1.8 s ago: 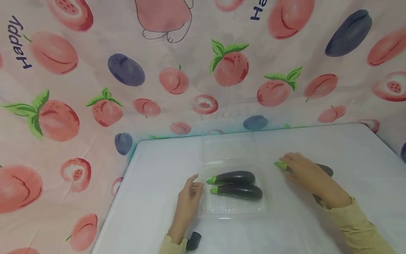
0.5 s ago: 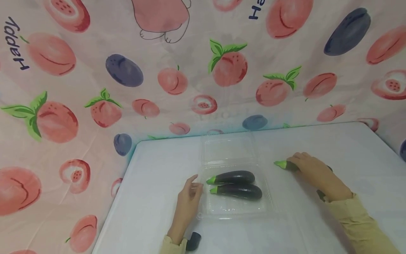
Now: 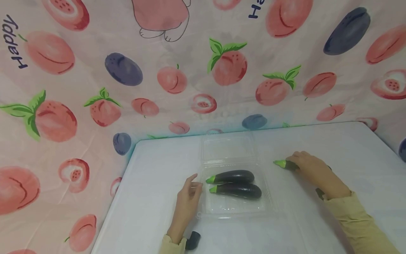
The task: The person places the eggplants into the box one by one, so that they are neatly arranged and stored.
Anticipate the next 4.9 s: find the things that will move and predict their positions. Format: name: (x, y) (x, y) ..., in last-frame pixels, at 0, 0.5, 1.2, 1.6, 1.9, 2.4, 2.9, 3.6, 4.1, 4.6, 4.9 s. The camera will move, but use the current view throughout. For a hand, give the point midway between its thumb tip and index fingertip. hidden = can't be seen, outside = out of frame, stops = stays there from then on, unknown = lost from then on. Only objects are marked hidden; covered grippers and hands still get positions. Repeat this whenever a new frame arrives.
dark purple eggplant with green stem: (303, 167) (302, 166) (296, 163) (290, 163) (285, 163) (277, 163) (267, 165) (256, 167) (248, 172) (243, 176) (240, 179)
right hand: (292, 166) (291, 165) (286, 162) (281, 162) (276, 162) (267, 163) (258, 164) (249, 166) (241, 170) (236, 174) (233, 178)

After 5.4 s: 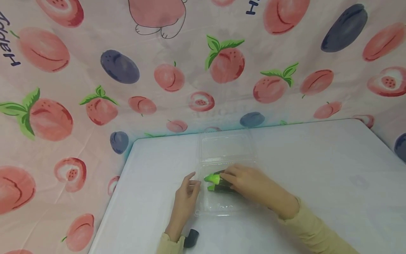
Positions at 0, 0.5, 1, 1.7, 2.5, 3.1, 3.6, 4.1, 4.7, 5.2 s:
dark purple eggplant with green stem: (235, 182) (233, 187) (231, 190) (231, 197) (230, 201) stops
right hand: (227, 182) (226, 187) (223, 191) (224, 199) (223, 201) (224, 201) (223, 201) (224, 200) (228, 195) (236, 187)

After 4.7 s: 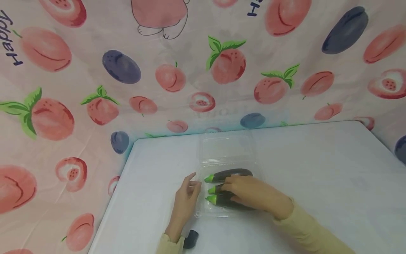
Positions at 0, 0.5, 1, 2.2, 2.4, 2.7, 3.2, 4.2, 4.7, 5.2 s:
left hand: (200, 177) (196, 176) (194, 173) (195, 162) (196, 160) (197, 158) (198, 157) stops
right hand: (228, 195) (236, 188) (244, 176) (255, 155) (256, 153) stops

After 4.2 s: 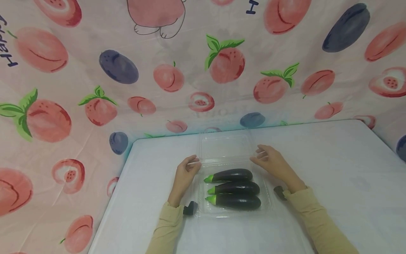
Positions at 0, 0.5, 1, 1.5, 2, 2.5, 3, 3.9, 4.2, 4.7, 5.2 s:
left hand: (199, 159) (200, 159) (200, 158) (199, 158) (199, 158) (199, 159) (199, 157) (195, 150) stops
right hand: (255, 152) (255, 151) (255, 151) (255, 150) (256, 149) (256, 149) (256, 149) (257, 151) (256, 151) (260, 145) (262, 146)

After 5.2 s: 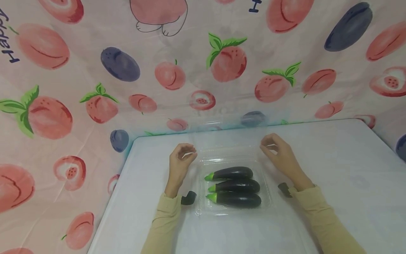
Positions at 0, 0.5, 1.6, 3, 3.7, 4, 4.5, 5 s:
clear plastic clamshell box: (231, 174) (231, 175) (232, 179) (232, 184) stops
left hand: (196, 150) (196, 153) (196, 159) (197, 167) (197, 172) (198, 174) (198, 179) (198, 185)
right hand: (263, 145) (263, 149) (266, 155) (268, 166) (267, 172) (268, 174) (268, 177) (268, 179)

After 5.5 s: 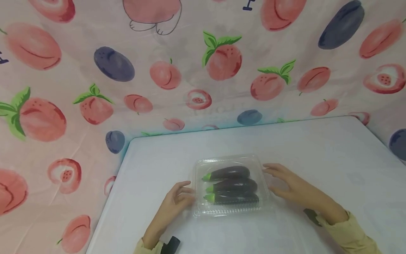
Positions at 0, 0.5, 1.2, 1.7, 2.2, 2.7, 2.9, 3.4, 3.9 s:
left hand: (194, 189) (196, 197) stops
right hand: (264, 179) (265, 179) (270, 184) (271, 194) stops

